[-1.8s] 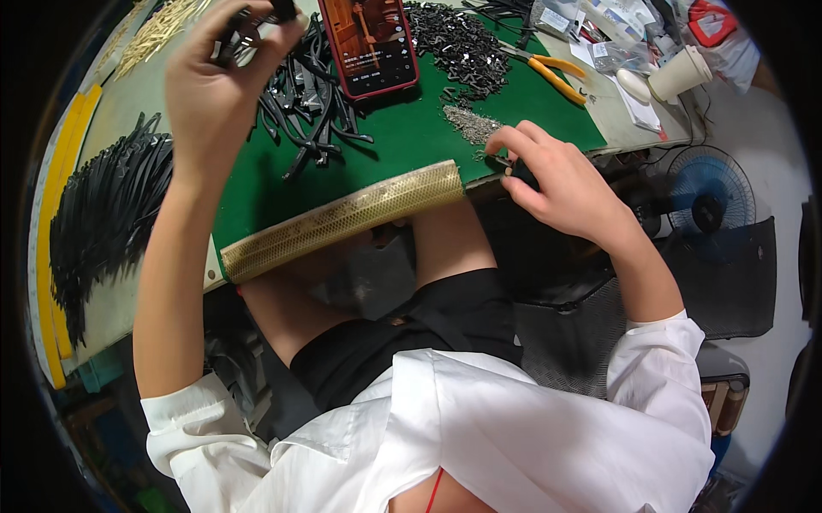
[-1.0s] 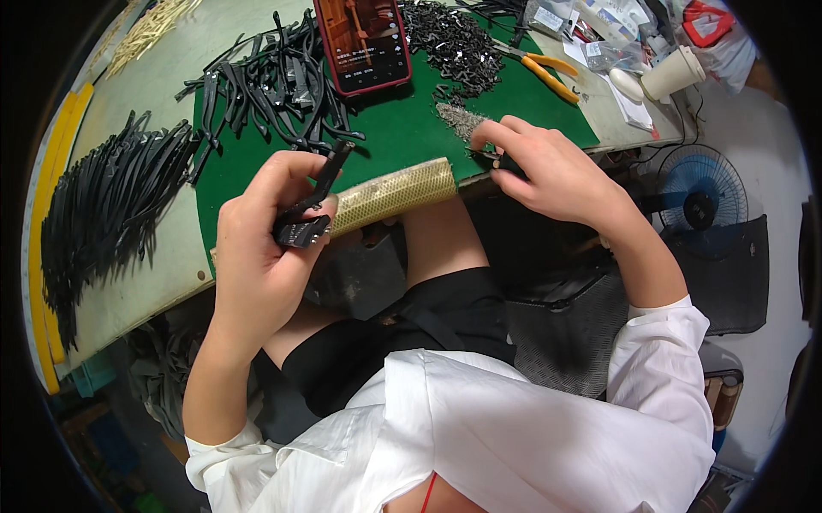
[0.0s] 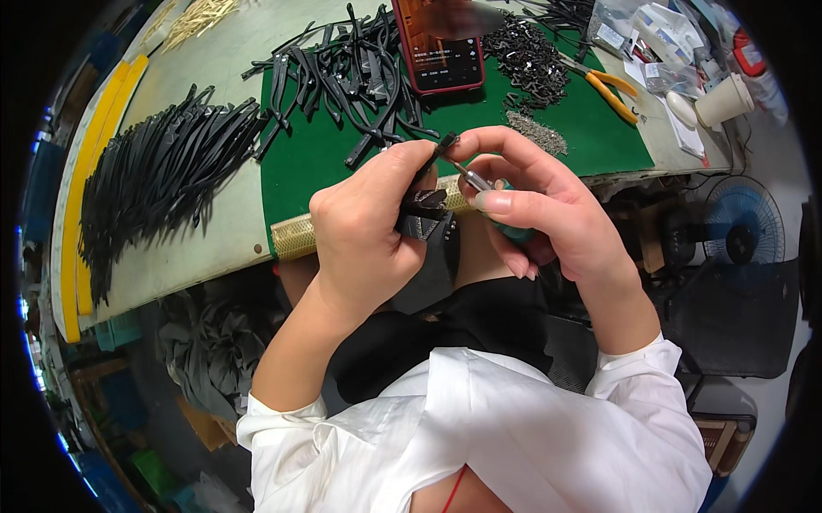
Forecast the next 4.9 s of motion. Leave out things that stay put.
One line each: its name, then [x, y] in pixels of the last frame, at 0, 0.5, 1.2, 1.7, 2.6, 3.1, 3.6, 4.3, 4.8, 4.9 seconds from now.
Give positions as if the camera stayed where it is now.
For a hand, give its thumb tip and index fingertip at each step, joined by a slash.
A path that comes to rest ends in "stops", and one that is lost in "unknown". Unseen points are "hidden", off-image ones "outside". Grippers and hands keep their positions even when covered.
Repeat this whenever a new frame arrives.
bunch of black eyeglass temple arms: [423, 212] [424, 202] hidden hidden [383, 175] [388, 195] [407, 213] [428, 206] [312, 103] [314, 102]
small teal-handled screwdriver: [503, 218] [468, 194] [515, 202] [525, 205] [573, 178] [564, 172] [532, 179] [477, 202] [553, 178] [572, 173]
left hand: [419, 185]/[428, 149] [383, 189]/[400, 143] [302, 77]/[279, 78] [337, 81]/[309, 93] [400, 181]/[414, 141] [406, 201]/[416, 168] [388, 210]/[402, 164] [399, 202]/[407, 165] [314, 114]/[293, 115] [316, 111]/[298, 106]
right hand: [486, 189]/[454, 157] [439, 202]/[455, 141] [484, 208]/[490, 162] [495, 207]/[500, 170] [564, 188]/[553, 162] [554, 181]/[544, 157] [514, 190]/[491, 159] [443, 201]/[454, 147] [525, 182]/[538, 126] [554, 178]/[562, 130]

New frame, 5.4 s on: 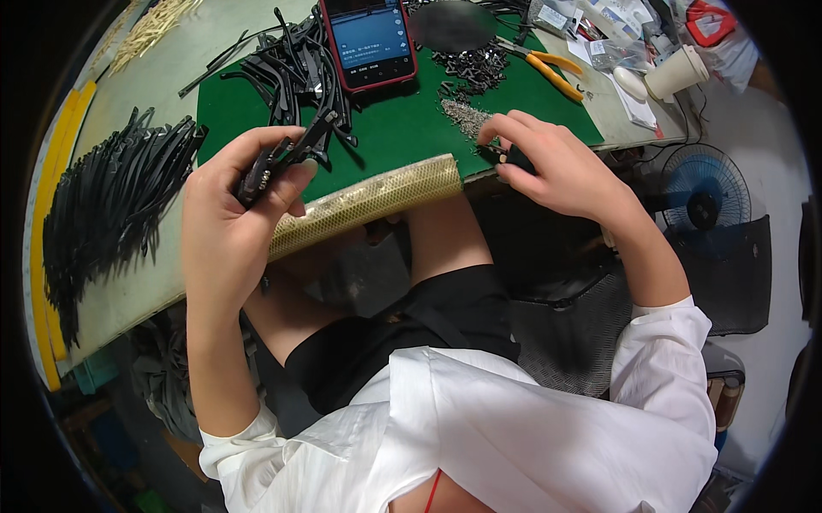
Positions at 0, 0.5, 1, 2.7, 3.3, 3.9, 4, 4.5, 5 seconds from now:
bunch of black eyeglass temple arms: [267, 171] [260, 171] [296, 192] [225, 118] [242, 106] [215, 89] [222, 94] [272, 120] [316, 190]
small teal-handled screwdriver: [515, 158] [505, 153] [477, 157] [519, 161] [518, 166] [506, 159] [508, 159] [455, 156] [408, 179]
left hand: [311, 165]/[300, 152] [297, 167]/[288, 148] [323, 174]/[308, 155] [230, 127]/[221, 113] [252, 110]/[224, 119] [243, 93]/[244, 83] [257, 93]/[257, 78] [296, 113]/[286, 85] [323, 170]/[317, 136]
right hand: [507, 169]/[493, 142] [496, 160]/[481, 136] [459, 172]/[433, 143] [506, 167]/[503, 130] [511, 174]/[500, 150] [509, 169]/[486, 142] [509, 169]/[488, 143] [428, 165]/[402, 124] [378, 189]/[354, 142]

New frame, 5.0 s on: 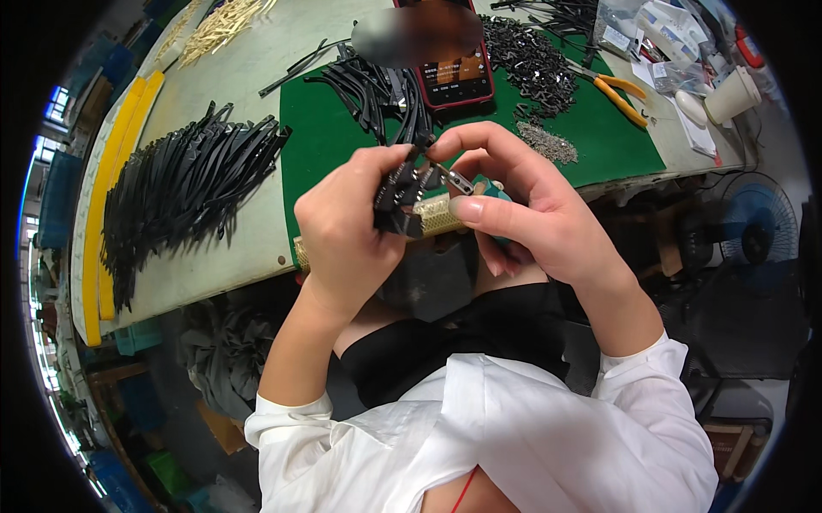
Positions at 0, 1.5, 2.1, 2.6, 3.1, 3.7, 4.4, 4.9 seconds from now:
bunch of black eyeglass temple arms: [402, 199] [383, 118] [302, 188] [328, 185] [379, 182] [427, 198] [441, 202] [393, 84]
small teal-handled screwdriver: [488, 198] [563, 200] [583, 186] [585, 189] [567, 184] [512, 203] [478, 201] [543, 201]
left hand: [409, 180]/[406, 150] [374, 135]/[368, 115] [326, 192]/[317, 191] [349, 192]/[348, 158] [414, 177]/[405, 140] [416, 185]/[428, 150] [414, 205]/[421, 170] [390, 99]/[372, 77]
right hand: [461, 205]/[440, 159] [533, 204]/[546, 157] [577, 193]/[563, 169] [580, 196]/[564, 172] [565, 188]/[545, 165] [491, 199]/[467, 160] [461, 208]/[467, 148] [511, 206]/[524, 152]

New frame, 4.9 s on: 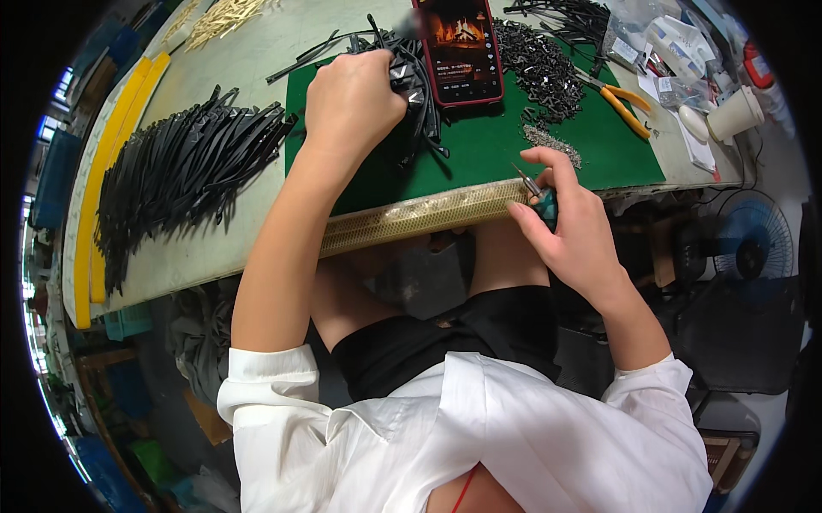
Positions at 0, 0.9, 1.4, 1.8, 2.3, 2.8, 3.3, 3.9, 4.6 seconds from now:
bunch of black eyeglass temple arms: [405, 80] [349, 101] [350, 102] [349, 148] [416, 202] [442, 226] [358, 106] [398, 80] [410, 79]
small teal-handled screwdriver: [546, 204] [581, 194] [580, 198] [573, 193] [535, 212] [502, 244] [515, 213] [555, 213] [589, 198]
left hand: [401, 94]/[384, 72] [372, 113]/[366, 96] [386, 117]/[376, 101] [396, 144]/[379, 125] [436, 181]/[434, 157] [440, 215]/[441, 172] [364, 119]/[358, 91] [389, 96]/[406, 74] [412, 86]/[428, 61]
right hand: [514, 207]/[531, 156] [574, 199]/[564, 170] [576, 202]/[563, 179] [567, 196]/[555, 172] [512, 218]/[487, 168] [487, 212]/[475, 186] [481, 221]/[506, 159] [524, 211]/[538, 166] [581, 204]/[573, 175]

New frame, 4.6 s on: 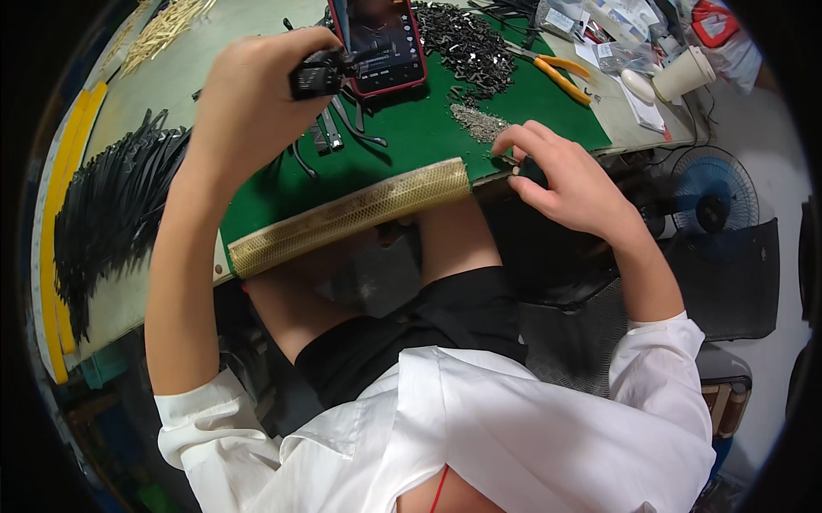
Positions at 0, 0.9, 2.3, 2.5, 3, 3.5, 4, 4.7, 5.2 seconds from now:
bunch of black eyeglass temple arms: [321, 74] [335, 176] [361, 181] [300, 113] [315, 91] [327, 93] [332, 149] [386, 220] [337, 163]
small teal-handled screwdriver: [528, 171] [524, 168] [414, 196] [450, 196] [524, 173] [523, 174] [511, 168] [467, 231] [433, 194]
left hand: [324, 82]/[337, 53] [373, 181]/[369, 149] [335, 183]/[337, 147] [283, 130]/[302, 95] [320, 94]/[325, 72] [366, 115]/[343, 102] [379, 162]/[375, 116] [389, 206]/[378, 157] [322, 171]/[325, 134]
right hand: [520, 178]/[507, 150] [518, 176]/[499, 152] [394, 216]/[403, 142] [419, 209]/[431, 139] [516, 178]/[505, 147] [519, 185]/[503, 161] [508, 172]/[488, 149] [440, 196]/[415, 168] [402, 209]/[420, 146]

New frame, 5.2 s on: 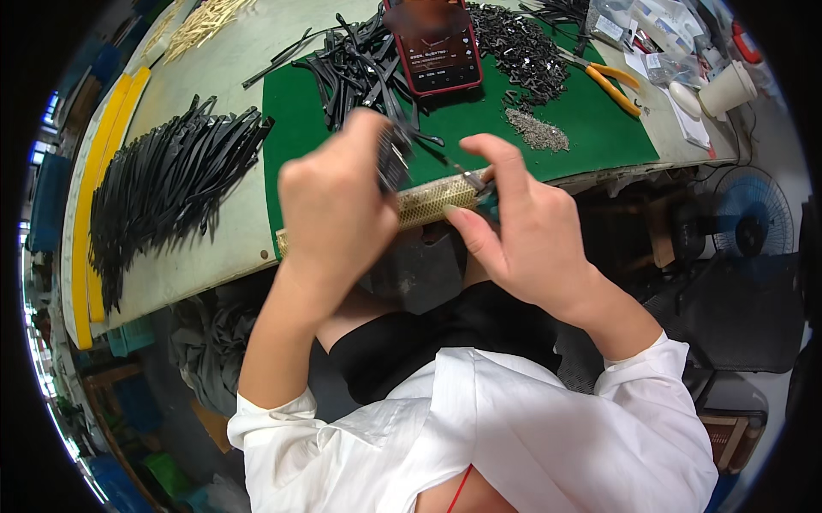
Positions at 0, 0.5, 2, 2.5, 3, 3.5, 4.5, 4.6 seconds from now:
bunch of black eyeglass temple arms: [392, 159] [391, 118] [415, 128] [349, 145] [410, 212] [423, 212] [163, 151] [171, 145]
small teal-handled screwdriver: [487, 198] [584, 170] [575, 176] [576, 175] [514, 219] [478, 216] [509, 223] [512, 222]
left hand: [376, 167]/[381, 130] [352, 124]/[391, 101] [445, 145]/[441, 117] [402, 159]/[396, 140] [414, 186]/[422, 150] [407, 197]/[426, 153] [173, 117]/[151, 136] [174, 112]/[152, 129]
right hand: [455, 210]/[476, 148] [555, 176]/[563, 133] [569, 186]/[551, 161] [565, 184]/[541, 153] [489, 218]/[450, 161] [470, 198]/[467, 159] [479, 230]/[476, 187] [481, 228]/[478, 186]

